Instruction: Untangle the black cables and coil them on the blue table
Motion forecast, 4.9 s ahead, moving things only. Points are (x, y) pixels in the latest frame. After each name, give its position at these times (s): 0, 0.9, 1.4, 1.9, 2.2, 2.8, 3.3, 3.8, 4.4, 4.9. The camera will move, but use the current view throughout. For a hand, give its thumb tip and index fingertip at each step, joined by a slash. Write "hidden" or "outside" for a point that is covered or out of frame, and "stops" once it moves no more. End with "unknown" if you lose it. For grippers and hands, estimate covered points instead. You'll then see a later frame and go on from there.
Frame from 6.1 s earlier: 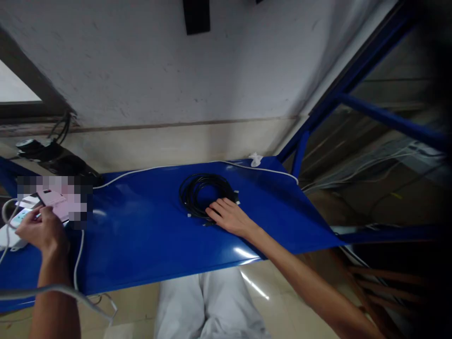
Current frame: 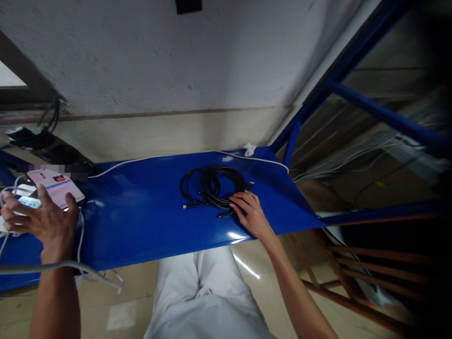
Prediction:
smartphone: (55, 186) (50, 193) (53, 191) (55, 191) (54, 190) (54, 189) (56, 199) stops
left hand: (78, 198)/(44, 187) (84, 210)/(75, 201) (87, 210)/(80, 201) (86, 209)/(73, 197) (82, 209)/(51, 196) (80, 206)/(61, 196) (101, 207)/(93, 196) (152, 199)/(154, 191) (203, 200)/(207, 182) (213, 192)/(224, 188)
right hand: (232, 205)/(228, 199) (231, 207)/(225, 201) (228, 207)/(223, 199) (226, 206)/(225, 198) (227, 206)/(223, 198) (228, 205)/(224, 198) (229, 204)/(224, 200) (224, 193)/(220, 191) (220, 196)/(214, 193) (222, 199)/(223, 194)

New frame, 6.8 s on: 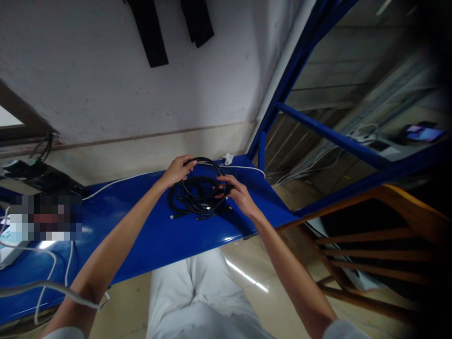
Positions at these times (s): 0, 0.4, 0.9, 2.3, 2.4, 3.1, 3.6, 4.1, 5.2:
black cable: (203, 183) (204, 186) (208, 178) (195, 171) (196, 170) (195, 177) (199, 157) (196, 144) (199, 113)
left hand: (198, 162)/(197, 166) (196, 170)/(195, 173) (190, 172)/(190, 166) (177, 171)/(180, 170) (174, 174)/(176, 171) (175, 165)/(179, 164) (176, 145)/(180, 141) (169, 144)/(176, 143) (194, 177)/(189, 163)
right hand: (225, 190)/(218, 179) (219, 178)/(218, 174) (228, 168)/(228, 165) (213, 162)/(212, 156) (213, 161)/(213, 155) (224, 175)/(224, 171) (231, 165)/(215, 170) (224, 137)/(220, 148) (228, 65)/(219, 99)

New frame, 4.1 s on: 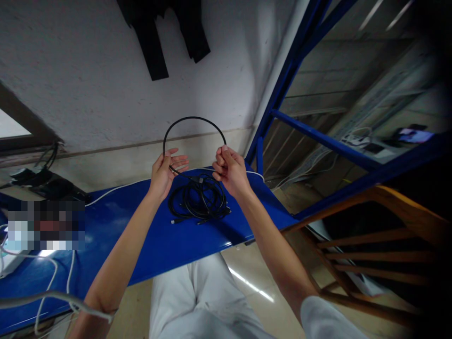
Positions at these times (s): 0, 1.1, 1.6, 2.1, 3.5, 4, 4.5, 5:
black cable: (195, 151) (197, 122) (203, 132) (201, 159) (229, 125) (191, 151) (175, 164) (151, 197)
left hand: (169, 151)/(175, 150) (194, 182)/(189, 169) (193, 167)/(192, 164) (192, 149)/(194, 152) (185, 163)/(190, 170) (155, 140)/(173, 141) (146, 129)/(169, 131) (142, 188)/(164, 193)
right hand: (220, 143)/(218, 154) (221, 82)/(215, 110) (229, 101)/(221, 123) (228, 146)/(226, 158) (282, 72)/(271, 100) (232, 111)/(225, 129) (208, 130)/(202, 144) (178, 167)/(177, 179)

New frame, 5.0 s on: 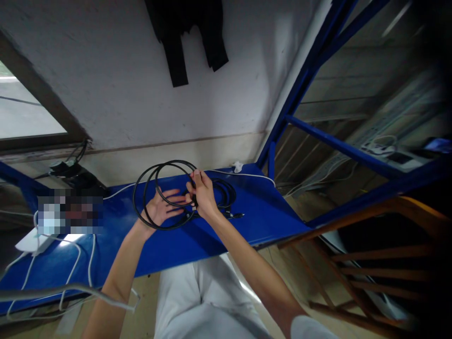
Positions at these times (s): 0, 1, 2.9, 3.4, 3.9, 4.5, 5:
black cable: (167, 194) (158, 222) (157, 220) (157, 220) (157, 220) (155, 214) (151, 214)
left hand: (161, 185)/(179, 191) (154, 225)/(140, 222) unknown
right hand: (195, 167)/(193, 178) (171, 254)/(159, 237) unknown

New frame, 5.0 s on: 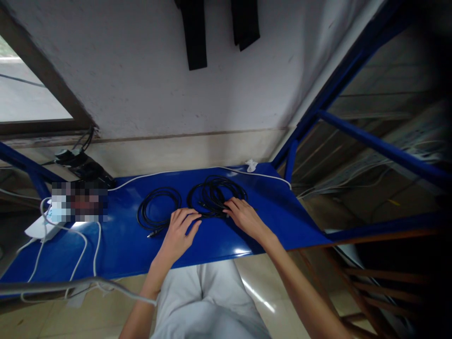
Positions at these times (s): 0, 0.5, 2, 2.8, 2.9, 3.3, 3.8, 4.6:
black cable: (225, 194) (229, 181) (213, 195) (212, 199) (212, 200) (216, 203) (219, 187) (236, 146)
left hand: (198, 223)/(202, 217) (205, 213)/(209, 208) (210, 185)/(211, 181) (211, 181)/(210, 184) (212, 185)/(210, 186) (209, 185)/(206, 185) (193, 184)/(190, 183) (213, 190)/(209, 179)
right hand: (225, 210)/(224, 207) (228, 201)/(230, 203) (220, 208)/(218, 198) (225, 193)/(230, 181) (220, 195)/(222, 186) (227, 187)/(223, 185) (243, 175)/(238, 167) (276, 122)/(269, 121)

